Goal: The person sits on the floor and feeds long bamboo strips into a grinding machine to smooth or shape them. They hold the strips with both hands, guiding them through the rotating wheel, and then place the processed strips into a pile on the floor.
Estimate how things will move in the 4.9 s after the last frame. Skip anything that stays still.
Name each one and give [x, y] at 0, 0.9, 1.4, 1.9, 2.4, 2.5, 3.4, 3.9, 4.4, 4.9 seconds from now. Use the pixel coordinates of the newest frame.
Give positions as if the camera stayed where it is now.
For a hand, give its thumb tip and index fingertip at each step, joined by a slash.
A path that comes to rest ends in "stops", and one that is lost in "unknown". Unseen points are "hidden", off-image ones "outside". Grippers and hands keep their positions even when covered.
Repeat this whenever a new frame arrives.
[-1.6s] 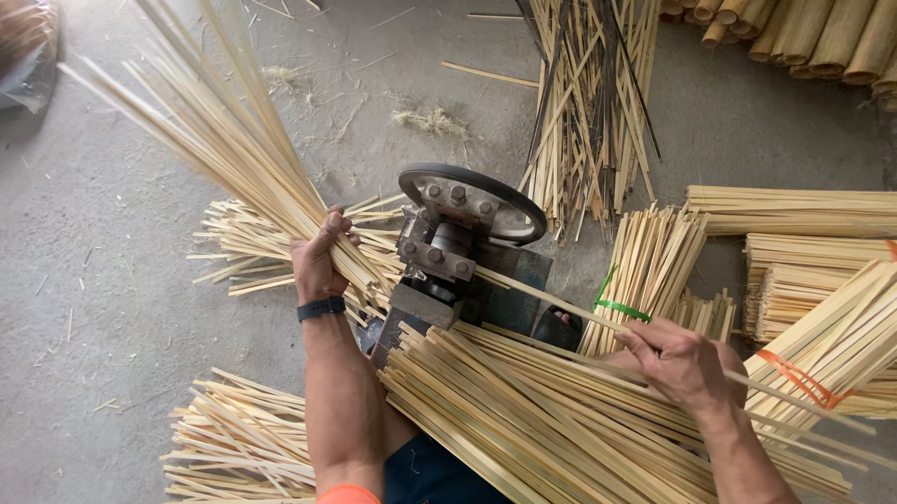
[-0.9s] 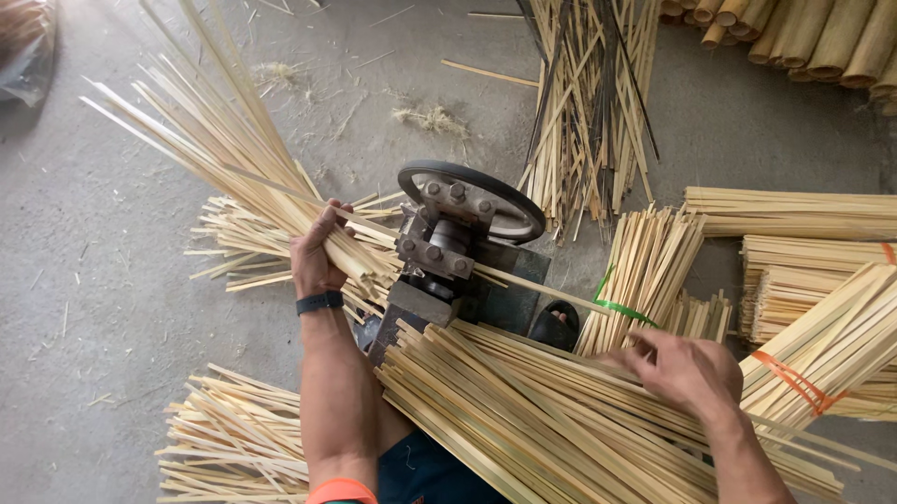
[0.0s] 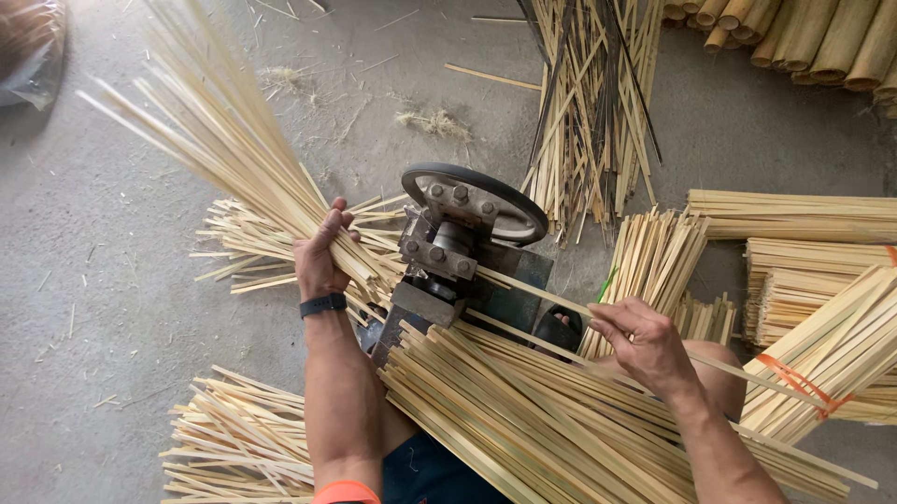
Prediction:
bunch of pale bamboo strips: [249, 165] [248, 179] [261, 162] [246, 178] [258, 166] [258, 165] [256, 168] [115, 328] [234, 451] hidden
thin bamboo strip: hidden [683, 352] [378, 226] hidden hidden hidden hidden hidden hidden hidden
thin bamboo strip: hidden hidden hidden hidden hidden hidden [666, 395] [628, 383] [674, 350] [596, 315]
left hand: [333, 215]/[329, 203] [317, 212]/[322, 208] [344, 212]/[344, 205] [319, 212]/[322, 207] [336, 215]/[336, 209] [340, 215]/[338, 208] [329, 209]/[335, 209] [220, 321]/[209, 326] [291, 419]/[215, 480] [336, 225]/[319, 210]
right hand: [594, 330]/[591, 316] [631, 340]/[628, 335] [603, 376]/[604, 366] [689, 360]/[680, 347] [681, 346]/[677, 337] [654, 343]/[652, 337] [624, 389]/[623, 384] [623, 384]/[625, 383] [687, 359]/[682, 347] [634, 341]/[627, 329]

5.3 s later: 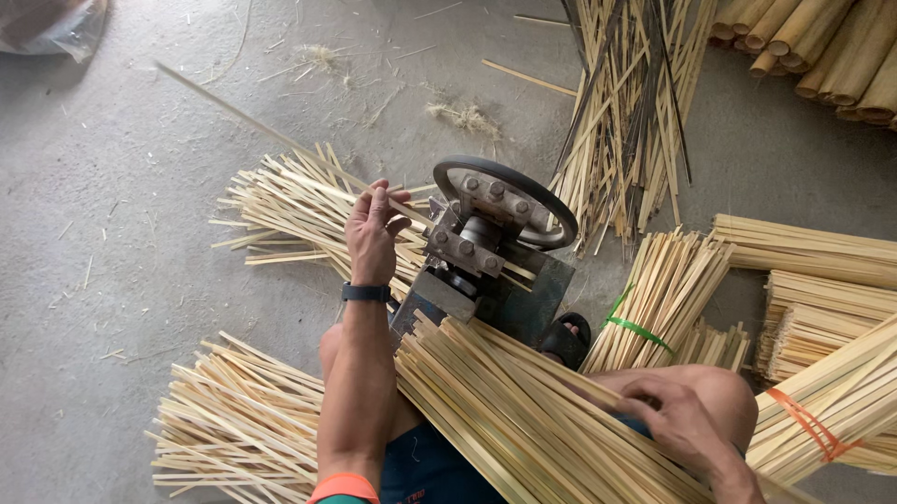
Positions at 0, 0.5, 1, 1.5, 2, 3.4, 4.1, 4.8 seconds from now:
bunch of long bamboo strips: [301, 151] [287, 125] [313, 138] [285, 148] [308, 126] [313, 132] [267, 148] [322, 130]
thin bamboo strip: hidden [687, 366] [369, 192] hidden hidden hidden hidden hidden
thin bamboo strip: hidden hidden hidden [692, 364] [346, 183] hidden hidden hidden
thin bamboo strip: hidden hidden hidden hidden hidden hidden [713, 379] [476, 256]
left hand: [378, 193]/[388, 183] [347, 191]/[356, 179] [364, 186]/[378, 187] [332, 191]/[350, 185] [368, 184]/[383, 190] [368, 185]/[383, 191] [322, 189]/[345, 187] [373, 186]/[391, 193]
right hand: [624, 406]/[617, 403] [650, 358]/[650, 350] [628, 414]/[623, 410] [635, 352]/[632, 337] [622, 412]/[618, 412] [605, 412]/[606, 396] [705, 382]/[701, 378] [640, 386]/[644, 375]

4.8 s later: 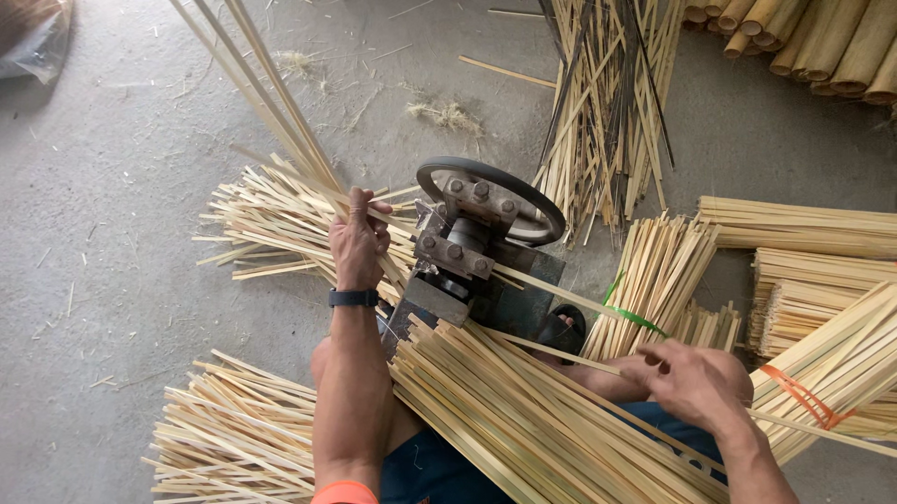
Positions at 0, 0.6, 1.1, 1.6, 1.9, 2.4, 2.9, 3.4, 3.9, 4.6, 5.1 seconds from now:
bunch of long bamboo strips: [297, 137] [249, 173] [292, 144] [251, 165] [289, 151] [286, 145] [253, 157] [283, 152] [301, 144] [275, 146] [260, 151]
thin bamboo strip: hidden [689, 359] [376, 215] hidden hidden hidden hidden hidden hidden hidden hidden
thin bamboo strip: hidden hidden hidden [693, 356] [506, 274] hidden hidden hidden hidden hidden hidden
thin bamboo strip: hidden hidden hidden hidden hidden [678, 406] [692, 365] [699, 350] [498, 273] hidden hidden
thin bamboo strip: hidden hidden hidden hidden hidden hidden hidden hidden hidden [671, 388] [693, 370]
left hand: [353, 192]/[372, 198] [295, 202]/[322, 204] [340, 190]/[359, 194] [306, 199]/[328, 197] [338, 196]/[351, 200] [330, 194]/[352, 193] [306, 195]/[330, 192] [346, 194]/[350, 198] [355, 191]/[364, 199] [331, 191]/[345, 188] [326, 193]/[333, 199]
right hand: [633, 373]/[636, 361] [634, 341]/[631, 333] [612, 400]/[612, 386] [670, 360]/[664, 347] [615, 345]/[619, 318] [627, 394]/[619, 385] [683, 366]/[680, 359] [699, 350]/[697, 345] [637, 361]/[645, 339] [636, 394]/[649, 387] [663, 365]/[658, 358]

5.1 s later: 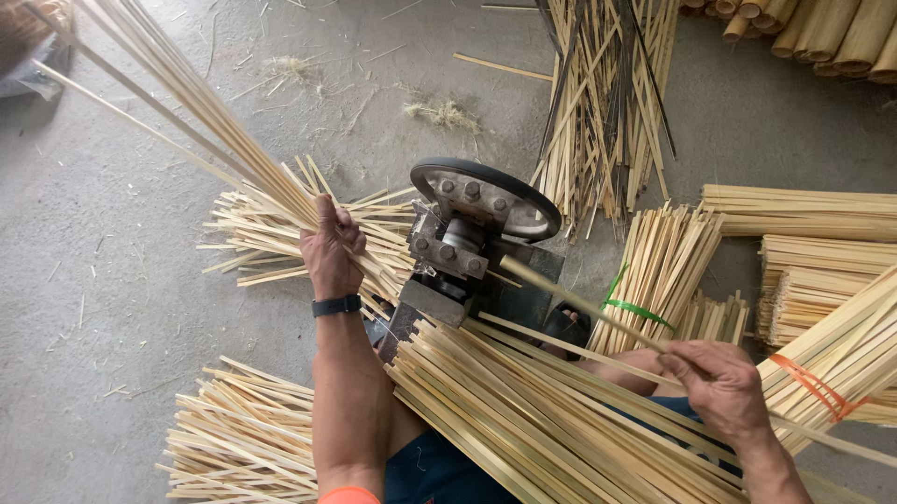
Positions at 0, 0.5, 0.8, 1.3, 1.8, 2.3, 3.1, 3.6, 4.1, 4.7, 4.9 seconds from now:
bunch of long bamboo strips: [252, 161] [289, 154] [305, 149] [300, 148] [266, 166] [278, 153] [264, 159] [285, 169] [299, 150] [248, 172] [264, 159]
thin bamboo strip: [694, 367] [688, 344] [650, 332] hidden hidden hidden hidden hidden hidden hidden hidden
thin bamboo strip: hidden hidden hidden [692, 378] [618, 319] hidden hidden hidden hidden hidden hidden
thin bamboo strip: hidden hidden hidden hidden hidden [674, 392] [682, 350] [675, 339] [438, 244] hidden hidden
thin bamboo strip: hidden hidden hidden hidden hidden hidden hidden hidden hidden [688, 356] [593, 312]
left hand: [319, 200]/[328, 206] [359, 204]/[359, 197] [368, 202]/[367, 195] [354, 197]/[370, 204] [322, 201]/[337, 205] [341, 197]/[352, 205] [334, 204]/[339, 204] [357, 207]/[352, 207] [357, 196]/[378, 209] [314, 207]/[328, 210] [332, 205]/[342, 211]
right hand: [664, 363]/[659, 355] [667, 347]/[665, 329] [620, 338]/[614, 319] [670, 379]/[667, 378] [630, 332]/[628, 321] [648, 391]/[646, 391] [645, 337]/[643, 339] [664, 343]/[664, 336] [667, 369]/[637, 348] [624, 342]/[630, 342] [633, 342]/[633, 331]

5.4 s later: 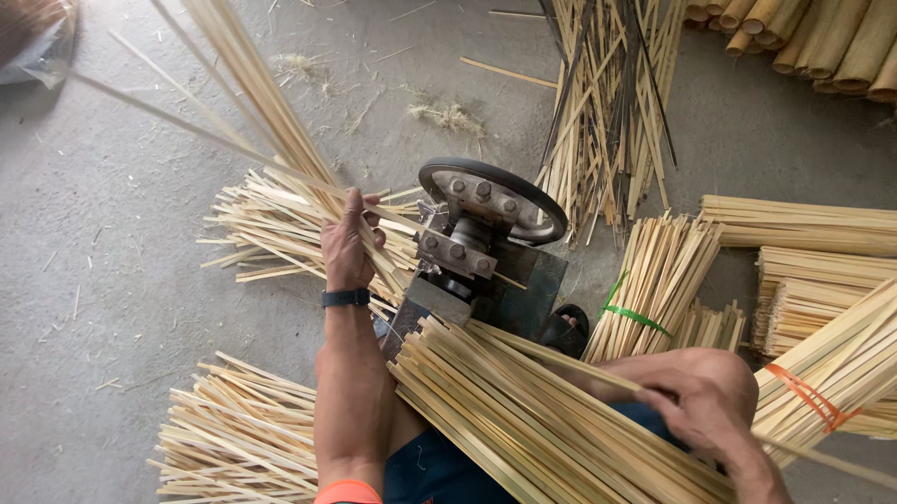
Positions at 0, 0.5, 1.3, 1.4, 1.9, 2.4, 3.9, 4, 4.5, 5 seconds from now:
bunch of long bamboo strips: [287, 147] [252, 171] [301, 151] [301, 150] [256, 167] [312, 153] [277, 154] [261, 161] [285, 151] [287, 146]
thin bamboo strip: [680, 403] [693, 381] [378, 210] hidden hidden hidden hidden hidden hidden hidden
thin bamboo strip: hidden hidden [686, 391] [687, 390] [682, 351] [339, 190] hidden hidden hidden hidden
thin bamboo strip: hidden hidden hidden hidden hidden hidden [689, 388] [701, 369] [669, 341] hidden
left hand: [351, 193]/[365, 199] [315, 199]/[327, 200] [360, 193]/[362, 192] [356, 196]/[361, 196] [318, 195]/[330, 203] [365, 194]/[366, 189] [336, 195]/[343, 192] [324, 199]/[332, 201] [364, 201]/[348, 191] [351, 198]/[349, 190]
right hand: [639, 400]/[630, 388] [671, 382]/[670, 370] [645, 382]/[644, 380] [657, 387]/[646, 374] [643, 340]/[638, 330] [623, 422]/[626, 416] [672, 385]/[670, 378] [695, 376]/[687, 366] [654, 344]/[650, 337] [680, 390]/[670, 384]

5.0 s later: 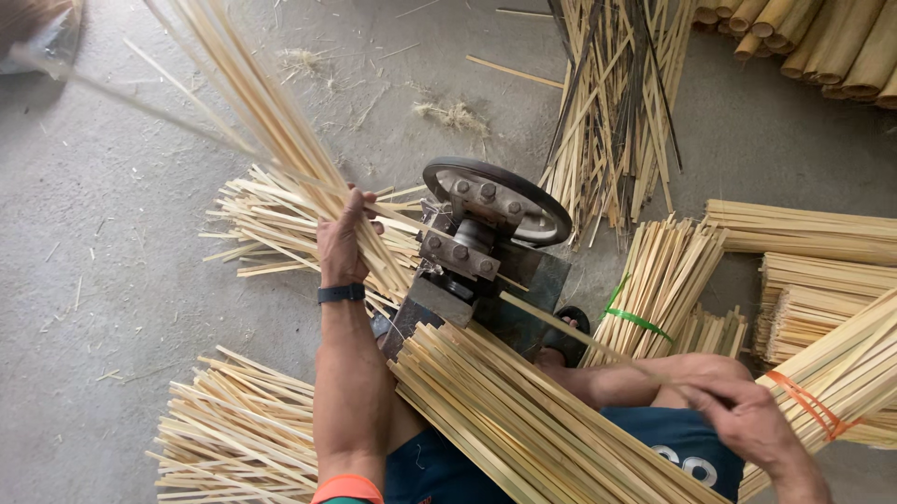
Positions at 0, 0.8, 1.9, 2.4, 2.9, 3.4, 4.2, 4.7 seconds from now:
bunch of long bamboo strips: [292, 143] [291, 146] [291, 144] [296, 138] [278, 141] [252, 167] [291, 137] [294, 143]
thin bamboo strip: [694, 392] [437, 242] hidden hidden hidden hidden hidden hidden
thin bamboo strip: hidden hidden [694, 363] [572, 302] hidden hidden hidden hidden
thin bamboo strip: hidden hidden hidden hidden hidden [690, 399] [662, 344] [288, 171]
left hand: [354, 195]/[353, 188] [369, 200]/[365, 197] [363, 204]/[347, 193] [371, 207]/[350, 189] [355, 196]/[342, 183] [328, 198]/[317, 188] [369, 207]/[351, 194] [364, 199]/[350, 183]
right hand: [681, 393]/[672, 387] [633, 390]/[634, 368] [661, 359]/[659, 348] [642, 348]/[639, 335] [626, 418]/[627, 409] [671, 395]/[662, 384] [664, 358]/[657, 342] [647, 394]/[637, 383]

